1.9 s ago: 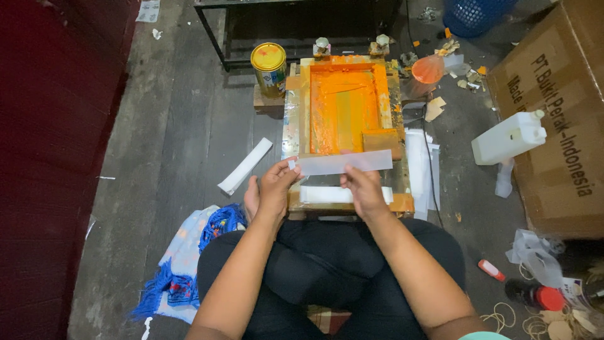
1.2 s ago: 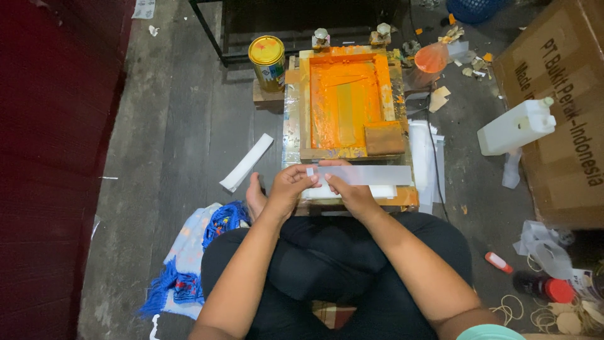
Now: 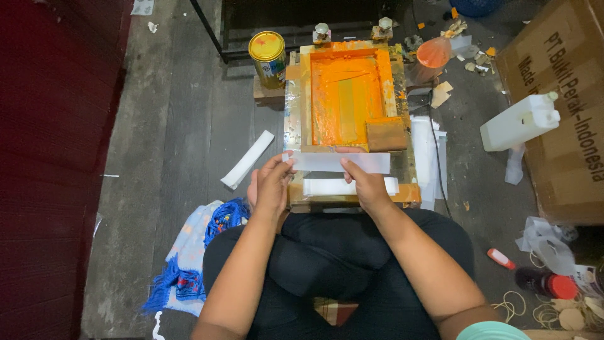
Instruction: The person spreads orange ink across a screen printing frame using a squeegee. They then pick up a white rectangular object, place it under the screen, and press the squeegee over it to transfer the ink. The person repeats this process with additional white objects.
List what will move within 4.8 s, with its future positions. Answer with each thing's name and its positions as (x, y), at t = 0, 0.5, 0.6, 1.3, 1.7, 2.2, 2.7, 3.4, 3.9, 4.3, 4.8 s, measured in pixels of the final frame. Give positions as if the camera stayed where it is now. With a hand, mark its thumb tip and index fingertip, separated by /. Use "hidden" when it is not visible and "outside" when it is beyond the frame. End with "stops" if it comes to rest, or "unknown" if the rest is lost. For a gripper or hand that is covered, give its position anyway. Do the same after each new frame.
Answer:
translucent white plastic strip: (337, 162) (317, 158) (313, 158) (312, 151) (297, 163) (291, 170) (307, 163) (325, 153) (326, 151) (326, 150) (330, 159)
left hand: (292, 162)/(291, 153) (275, 157)/(273, 148) (271, 156)/(267, 147) (268, 150)/(271, 141) (320, 172)/(318, 152) (320, 174)/(319, 162) (308, 163)/(303, 151) (286, 155)/(283, 146) (283, 155)/(279, 148) (284, 158)/(281, 154) (288, 168)/(287, 157)
right hand: (344, 159)/(340, 150) (347, 158)/(344, 148) (347, 157)/(345, 147) (358, 152)/(353, 144) (339, 166)/(336, 157) (334, 173)/(332, 164) (351, 163)/(347, 155) (368, 151)/(367, 145) (368, 151)/(367, 144) (373, 145)/(369, 142) (369, 157)/(373, 145)

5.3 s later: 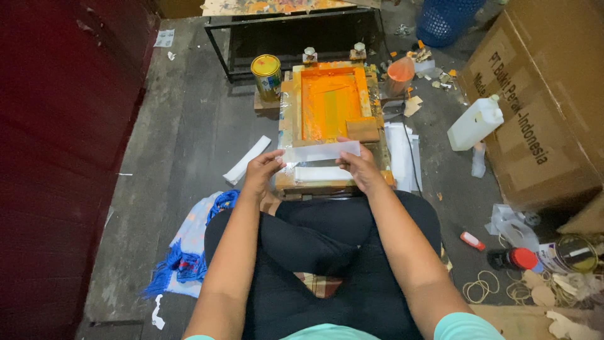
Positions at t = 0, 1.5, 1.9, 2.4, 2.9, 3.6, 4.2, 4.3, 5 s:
translucent white plastic strip: (321, 152) (347, 179) (342, 167) (347, 171) (342, 136) (324, 123) (306, 136) (308, 138) (313, 137)
left hand: (283, 158)/(280, 149) (302, 182)/(300, 166) (297, 172)/(294, 157) (302, 175)/(300, 160) (301, 145)/(298, 134) (285, 122)/(278, 106) (320, 142)/(321, 130) (323, 144)/(323, 132) (316, 139)/(317, 130)
right hand: (340, 153)/(340, 139) (304, 178)/(303, 166) (303, 168)/(304, 155) (353, 169)/(349, 157) (366, 128)/(362, 124) (359, 125)/(356, 120) (333, 134)/(330, 128) (330, 137)/(329, 132) (342, 136)/(344, 134)

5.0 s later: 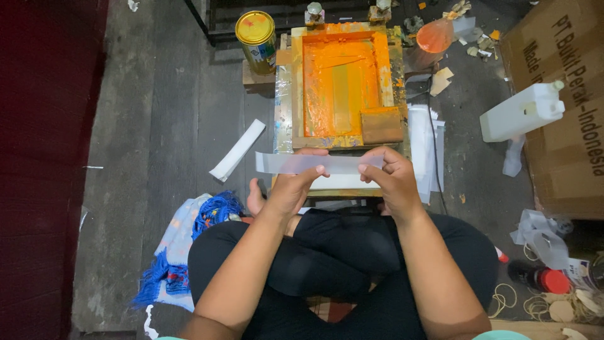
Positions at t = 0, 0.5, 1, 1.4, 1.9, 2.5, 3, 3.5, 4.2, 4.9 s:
translucent white plastic strip: (319, 164) (334, 160) (344, 155) (347, 154) (352, 156) (355, 161) (353, 162) (365, 151) (348, 126) (340, 129)
left hand: (324, 168)/(324, 151) (316, 164)/(316, 149) (303, 157)/(308, 143) (297, 153)/(305, 141) (301, 152)/(307, 143) (307, 155)/(311, 146) (307, 150)/(308, 146) (318, 156)/(317, 150) (333, 174)/(331, 166) (330, 176)/(333, 161)
right hand: (359, 165)/(361, 162) (378, 157)/(380, 153) (389, 154)/(389, 150) (397, 153)/(394, 153) (386, 158)/(385, 154) (357, 167)/(363, 169) (352, 170)/(360, 176) (366, 161)/(370, 159) (351, 132)/(358, 126) (354, 127)/(346, 118)

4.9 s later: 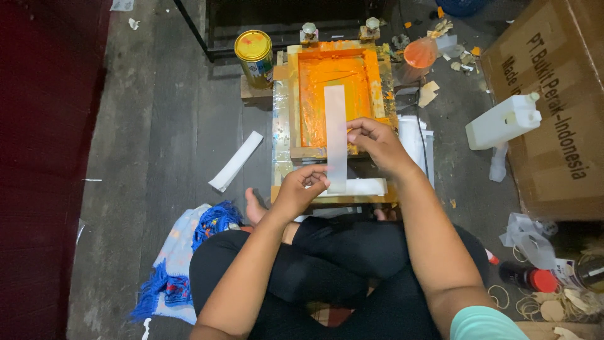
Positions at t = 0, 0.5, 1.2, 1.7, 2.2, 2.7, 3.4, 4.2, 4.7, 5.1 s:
translucent white plastic strip: (336, 139) (344, 178) (339, 188) (332, 143) (329, 141) (332, 140) (334, 138) (336, 140) (335, 158) (335, 158)
orange-inked screen printing frame: (335, 101) (335, 100) (336, 94) (336, 70) (336, 71) (336, 74) (336, 74) (337, 75) (337, 86) (334, 103)
wooden squeegee: (375, 126) (375, 126) (374, 115) (386, 77) (383, 72) (380, 77) (382, 78) (384, 80) (382, 99) (370, 141)
left hand: (328, 184)/(330, 169) (334, 199)/(340, 185) (321, 208)/(328, 197) (326, 166)/(329, 151) (329, 169)/(328, 161) (346, 182)/(332, 164) (347, 181)/(332, 161) (346, 183)/(337, 161) (320, 164)/(307, 130) (318, 169)/(304, 150)
right hand: (349, 137)/(342, 129) (359, 163)/(352, 129) (363, 148)/(360, 127) (366, 107)/(363, 90) (367, 112)/(361, 98) (368, 116)/(361, 101) (367, 117)/(362, 103) (365, 119)/(362, 104) (364, 139)/(364, 107) (358, 159)/(354, 127)

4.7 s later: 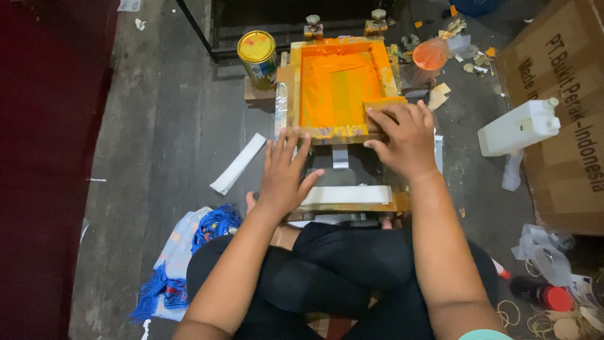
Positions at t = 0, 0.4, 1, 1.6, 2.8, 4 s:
orange-inked screen printing frame: (342, 91) (339, 108) (338, 106) (337, 105) stops
wooden squeegee: (385, 110) (377, 143) (367, 126) (339, 119) stops
left hand: (322, 172)/(309, 136) (321, 176)/(308, 155) (315, 177)/(302, 153) (313, 163)/(301, 139) (317, 160)/(304, 136) (315, 161)/(305, 134)
right hand: (369, 145)/(370, 113) (364, 166)/(360, 132) (368, 137)/(359, 131) (344, 129)/(333, 113) stops

